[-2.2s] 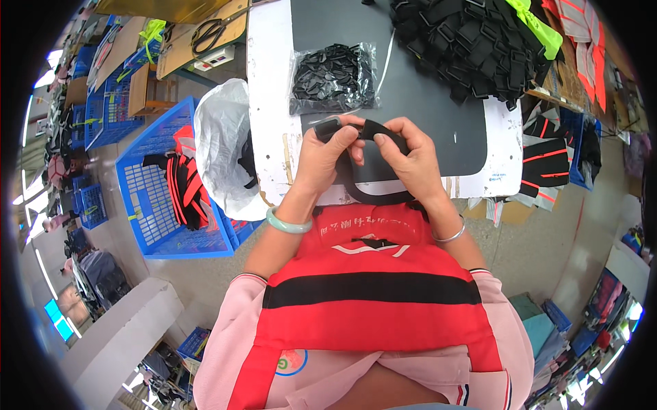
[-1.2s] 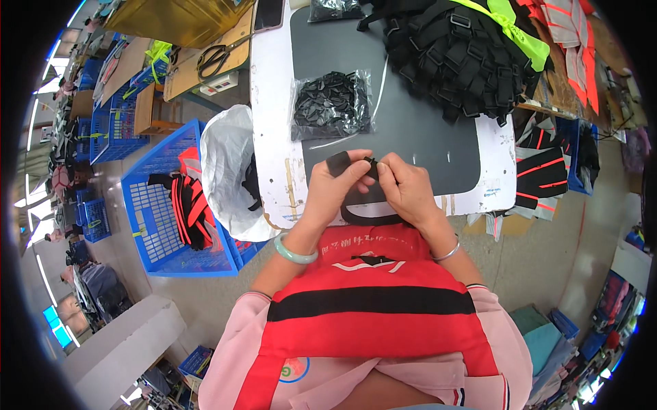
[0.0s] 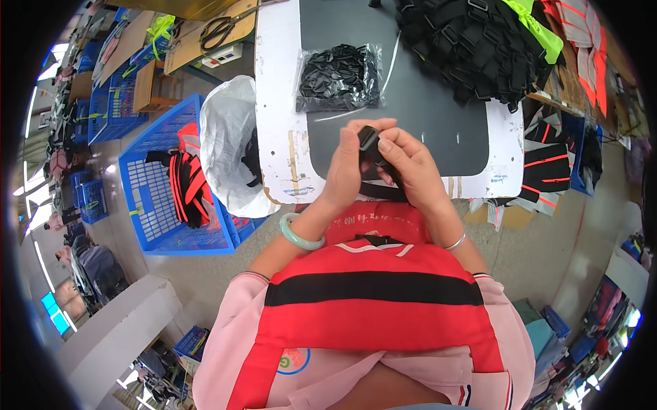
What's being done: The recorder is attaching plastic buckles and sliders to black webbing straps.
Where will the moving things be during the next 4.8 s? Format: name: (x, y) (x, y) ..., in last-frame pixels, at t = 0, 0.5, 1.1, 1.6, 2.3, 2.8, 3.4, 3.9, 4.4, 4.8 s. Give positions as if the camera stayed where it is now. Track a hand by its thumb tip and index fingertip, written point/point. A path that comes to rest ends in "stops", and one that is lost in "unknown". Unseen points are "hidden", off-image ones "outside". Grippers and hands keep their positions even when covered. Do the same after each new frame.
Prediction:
black webbing strap with slider: (378, 191) (398, 162) (383, 162) (384, 166) (266, 157) hidden hidden hidden hidden hidden
black webbing strap with slider: hidden hidden hidden hidden hidden hidden (404, 103) (382, 138) (360, 165) (363, 162)
left hand: (344, 126)/(383, 129) (388, 183)/(384, 151) (394, 177)/(385, 149) (402, 179)/(392, 155) (143, 162)/(149, 163) (247, 147)/(245, 146) (376, 144)/(386, 142) (267, 137)/(266, 138) (324, 89)/(318, 83) (332, 90)/(327, 89)
right hand: (384, 140)/(378, 148) (438, 140)/(424, 139) (401, 149)/(410, 162) (410, 142)/(407, 157) (415, 139)/(420, 126) (482, 60)/(493, 50) (388, 156)/(386, 146) (537, 113)/(517, 109) (418, 135)/(417, 148) (397, 130)/(405, 134)

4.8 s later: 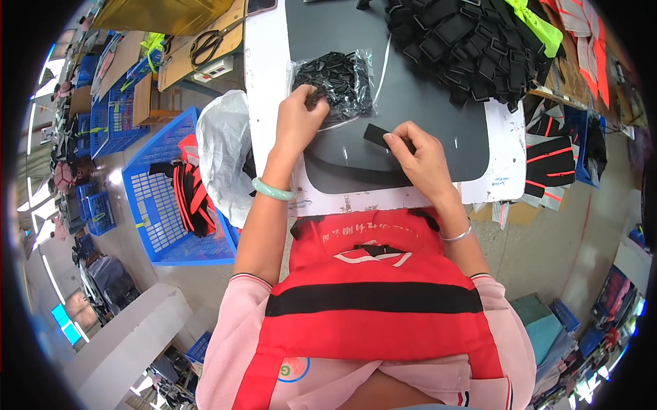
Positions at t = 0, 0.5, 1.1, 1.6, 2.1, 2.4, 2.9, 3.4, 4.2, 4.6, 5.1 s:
black webbing strap with slider: (357, 174) (366, 202) (365, 203) (366, 209) (369, 209) (366, 209) (371, 188) (386, 165) (368, 176) (249, 190) hidden
small black plastic buckle: (319, 97) (353, 122) (370, 146) hidden hidden hidden hidden hidden hidden hidden hidden
left hand: (322, 101)/(317, 100) (349, 123)/(352, 115) (363, 149)/(367, 139) (370, 155)/(369, 152) (347, 132)/(355, 141) (349, 151)/(368, 130) (384, 184)/(378, 153) (376, 184)/(373, 156) (355, 171)/(358, 176) (141, 197)/(151, 198) (252, 151)/(249, 149)
right hand: (389, 140)/(398, 143) (372, 136)/(377, 133) (380, 152)/(382, 149) (377, 153)/(380, 150) (381, 158)/(382, 156) (369, 156)/(369, 165) (406, 153)/(392, 149) (418, 148)/(420, 159) (357, 184)/(369, 160) (431, 122)/(431, 112) (438, 50)/(428, 39)

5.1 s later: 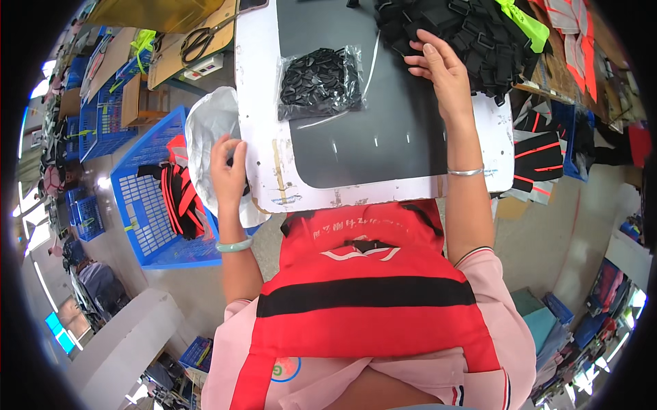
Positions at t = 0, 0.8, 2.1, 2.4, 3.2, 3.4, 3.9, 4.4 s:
black webbing strap with slider: hidden (437, 55) (356, 169) (352, 169) (365, 199) stops
small black plastic buckle: hidden hidden hidden hidden (348, 125) (348, 129) (353, 133) (355, 142)
left hand: (242, 145)/(239, 144) (404, 90)/(400, 85) (328, 96)/(321, 83) (324, 99)/(321, 83) (343, 119)/(345, 117) (340, 125)/(343, 121) (343, 130)/(344, 122) (349, 147)/(347, 129)
right hand: (429, 45)/(419, 35) (429, 79)/(410, 75) (402, 137)/(400, 141) (395, 138)/(393, 142) (373, 134)/(383, 151) (374, 137)/(385, 154) (365, 142)/(378, 148) (367, 154)/(369, 153)

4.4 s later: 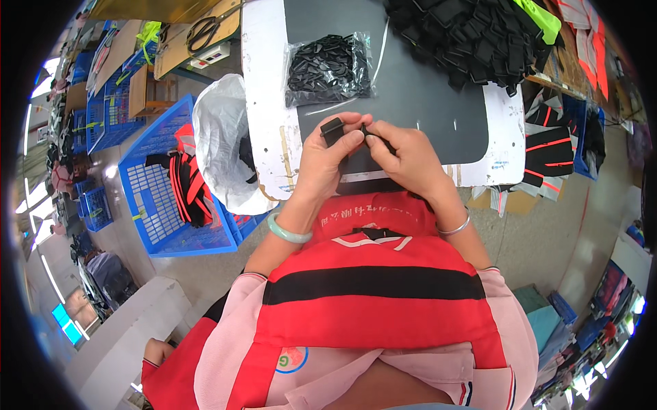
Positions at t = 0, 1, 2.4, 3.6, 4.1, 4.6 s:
black webbing strap with slider: (368, 187) (380, 176) (377, 196) (368, 186) (371, 189) (379, 188)
left hand: (357, 134)/(355, 116) (382, 141)/(384, 126) (344, 127)/(352, 121) (372, 139)/(370, 135) (350, 121)/(358, 132) (341, 133)/(368, 115)
right hand: (375, 141)/(377, 140) (394, 136)/(383, 127) (362, 125)/(367, 131) (382, 124)/(387, 123) (375, 142)/(382, 139) (370, 134)/(368, 141)

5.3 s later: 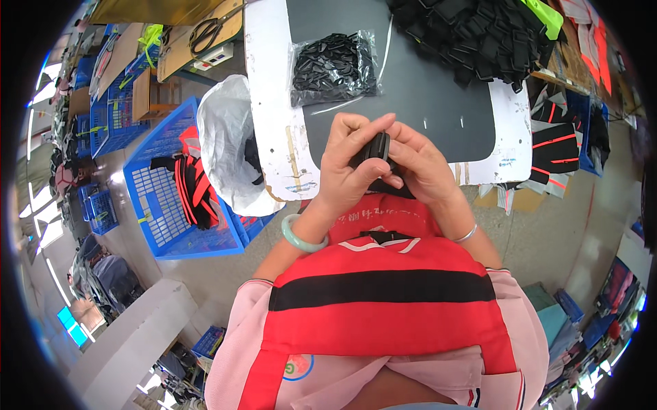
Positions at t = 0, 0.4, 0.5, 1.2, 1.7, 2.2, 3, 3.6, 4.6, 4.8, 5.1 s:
black webbing strap with slider: (388, 184) (388, 186) (388, 186) (392, 149) (383, 161) (375, 168) (209, 161) hidden hidden hidden hidden
black webbing strap with slider: hidden hidden hidden hidden hidden hidden hidden hidden (399, 51) (406, 83) (404, 121)
left hand: (390, 165)/(385, 118) (382, 156)/(374, 133) (382, 157)/(375, 134) (376, 164)/(372, 139) (378, 173)/(376, 146) (386, 168)/(376, 162) (144, 173)/(149, 168) (250, 138)/(250, 138) (386, 114)/(399, 115) (385, 140)/(396, 142) (331, 166)/(331, 164)
right hand: (392, 140)/(383, 145) (391, 131)/(374, 122) (394, 132)/(378, 123) (412, 126)/(419, 135) (392, 147)/(404, 157) (393, 127)/(385, 148) (402, 126)/(401, 114) (455, 33)/(470, 6) (389, 125)/(392, 113) (407, 130)/(410, 117) (513, 72)/(497, 67)

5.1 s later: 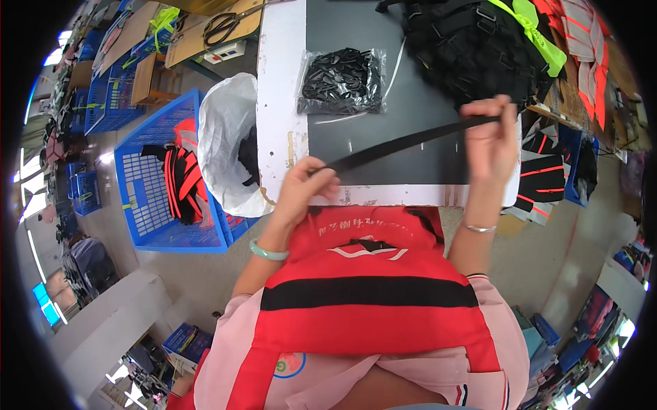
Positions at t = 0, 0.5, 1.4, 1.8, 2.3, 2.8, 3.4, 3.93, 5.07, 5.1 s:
black webbing strap with slider: (406, 141) (378, 162) (355, 175) (365, 202) (368, 205) (372, 204) (365, 203) (367, 200) stops
small black plastic buckle: hidden hidden (334, 94) (370, 125) (372, 128) (378, 134) (377, 150) (379, 148) stops
left hand: (329, 176)/(329, 173) (298, 92)/(297, 89) (335, 88)/(335, 89) (361, 118)/(361, 115) (362, 121)/(364, 120) (368, 126)/(370, 125) (377, 161)/(378, 150) (377, 154)/(378, 143) (380, 151)/(378, 155) (379, 150)/(377, 155)
right hand: (512, 107)/(498, 101) (473, 122)/(452, 130) (398, 130)/(402, 131) (384, 129)/(387, 123) (390, 134)/(393, 129) (390, 140)/(392, 135) (393, 153)/(395, 148) (390, 152)/(394, 149) (387, 158)/(392, 151) (388, 158)/(393, 152)

